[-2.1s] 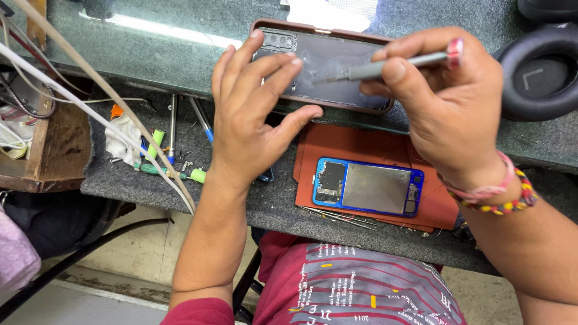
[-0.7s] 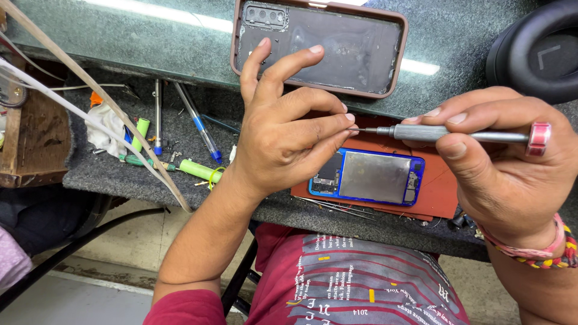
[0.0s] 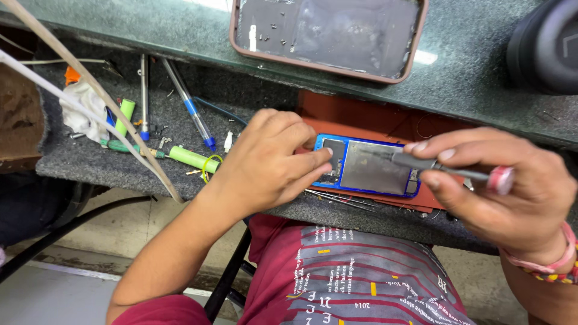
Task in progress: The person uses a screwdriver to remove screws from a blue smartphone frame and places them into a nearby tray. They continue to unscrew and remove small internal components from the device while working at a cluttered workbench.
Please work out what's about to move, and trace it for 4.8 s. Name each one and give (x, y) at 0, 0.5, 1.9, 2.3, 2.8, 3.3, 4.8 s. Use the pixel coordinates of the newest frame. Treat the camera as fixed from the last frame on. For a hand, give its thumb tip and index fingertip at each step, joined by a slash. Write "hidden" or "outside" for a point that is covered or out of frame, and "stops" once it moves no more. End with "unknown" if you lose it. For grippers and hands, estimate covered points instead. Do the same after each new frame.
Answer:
silver precision screwdriver with red cap: (435, 166) (401, 162) (383, 139) (381, 138) (383, 135) hidden (365, 46)
left hand: (332, 172)/(333, 152) (328, 177)/(330, 154) (334, 187)/(339, 143) (322, 185)/(326, 153) (322, 186)/(326, 153) (322, 185)/(326, 153) (334, 186)/(328, 160)
right hand: (429, 173)/(446, 151) (387, 167)/(402, 152) (382, 153)/(392, 135) (386, 161)/(389, 134) (375, 153)/(393, 128) (374, 162)/(368, 134) (362, 59)/(405, 28)

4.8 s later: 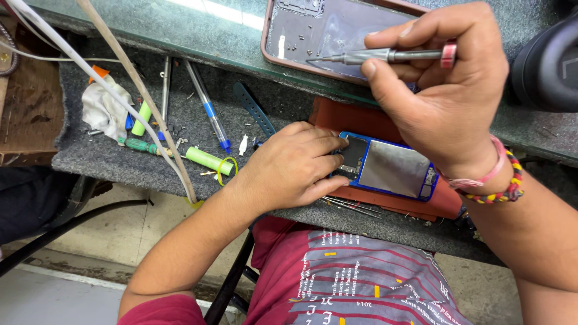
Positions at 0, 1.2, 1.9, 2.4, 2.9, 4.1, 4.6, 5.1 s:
silver precision screwdriver with red cap: (384, 56) (421, 145) (417, 151) (399, 148) (385, 145) hidden hidden (386, 157)
left hand: (345, 186)/(339, 162) (334, 156)/(334, 147) (334, 154)/(334, 147) (322, 138)/(320, 133) (333, 163)/(329, 160) (329, 165)/(329, 159) stops
right hand: (380, 67)/(422, 42) (410, 150)/(458, 126) (408, 162)/(450, 136) (389, 159)/(414, 142) (376, 158)/(390, 145) (355, 156)/(372, 137) (360, 155)/(364, 138) (377, 170)/(402, 161)

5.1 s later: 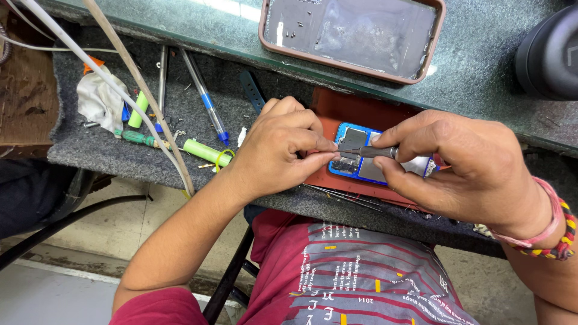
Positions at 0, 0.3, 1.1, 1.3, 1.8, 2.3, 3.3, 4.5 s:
silver precision screwdriver with red cap: (388, 153) (387, 155) (369, 157) (367, 158) (364, 157) (383, 163) (387, 167) (391, 161)
left hand: (331, 158)/(331, 150) (330, 159)/(332, 151) (332, 166)/(340, 122) (333, 167)/(340, 120) (332, 167)/(336, 132) (331, 160)/(328, 152) (331, 162)/(326, 153) (336, 165)/(337, 134)
right hand: (380, 165)/(406, 156) (379, 169)/(403, 158) (372, 179)/(388, 165) (372, 180)/(385, 166) (371, 179)/(382, 164) (379, 177)/(401, 170) (378, 177)/(409, 172) (375, 168)/(412, 164)

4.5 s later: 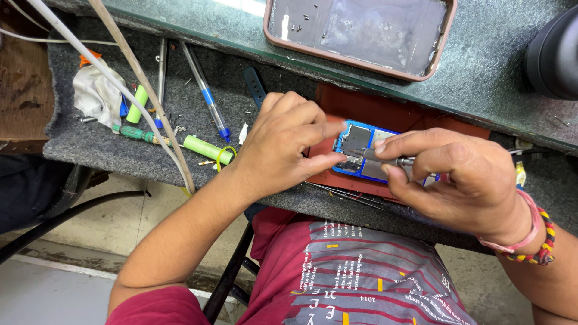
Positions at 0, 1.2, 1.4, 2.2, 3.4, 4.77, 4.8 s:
silver precision screwdriver with red cap: (397, 160) (392, 146) (392, 146) (393, 147) (384, 160) (398, 160) (398, 160)
left hand: (340, 163)/(341, 131) (335, 166)/(335, 139) (335, 166)/(334, 140) (335, 167)/(333, 143) (333, 162)/(323, 154) (337, 164)/(332, 155) (337, 164)/(332, 155)
right hand: (380, 166)/(419, 164) (383, 151)/(417, 142) (381, 153)/(414, 142) (384, 153)/(418, 146) (379, 172)/(410, 169) (390, 169)/(429, 171) (390, 169)/(430, 171)

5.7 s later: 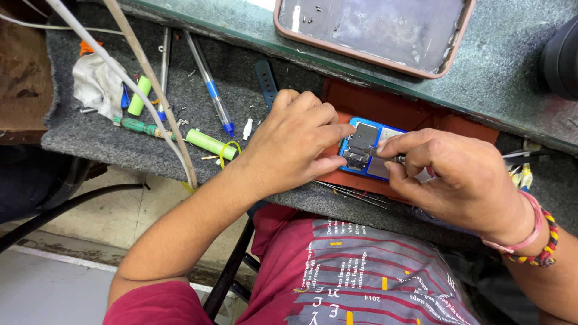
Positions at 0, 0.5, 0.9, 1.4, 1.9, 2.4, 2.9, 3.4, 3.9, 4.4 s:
silver precision screwdriver with red cap: (396, 157) (394, 158) (392, 158) (376, 157) (379, 156) (382, 157) (374, 156) (365, 151) stops
left hand: (341, 166)/(351, 133) (342, 166)/(350, 133) (342, 166)/(350, 133) (342, 166)/(355, 113) (343, 165)/(354, 115) (342, 166)/(344, 142) stops
right hand: (387, 169)/(420, 168) (386, 170)/(420, 170) (385, 170)/(418, 168) (381, 182)/(402, 172) (385, 181)/(406, 173) (385, 177)/(407, 171) (373, 173)/(399, 167) (362, 161)/(392, 153) (375, 178)/(374, 157) (364, 173)/(389, 153)

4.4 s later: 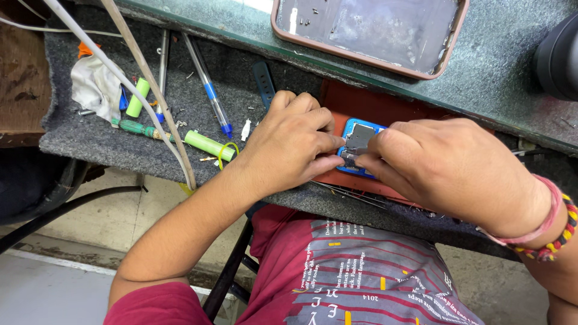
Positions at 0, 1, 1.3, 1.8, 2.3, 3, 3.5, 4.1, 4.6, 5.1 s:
silver precision screwdriver with red cap: (363, 151) (417, 121) (441, 108) (428, 34) (434, 114) (427, 144) (418, 159) (406, 182) (404, 182) (375, 177)
left hand: (340, 166)/(341, 145) (338, 166)/(332, 150) (340, 155)/(336, 140) (338, 155)/(334, 143) (342, 143)/(337, 114) (341, 142)/(338, 136) (347, 161)/(353, 119) (340, 164)/(346, 130) stops
right hand: (362, 174)/(386, 153) (367, 178)/(359, 151) (422, 120)/(465, 76) (436, 50)/(497, 15) (430, 115)/(487, 92) (418, 148)/(476, 129) (407, 166)/(449, 164) (399, 189)/(424, 184) (396, 189)/(419, 182) (402, 214)/(396, 199)

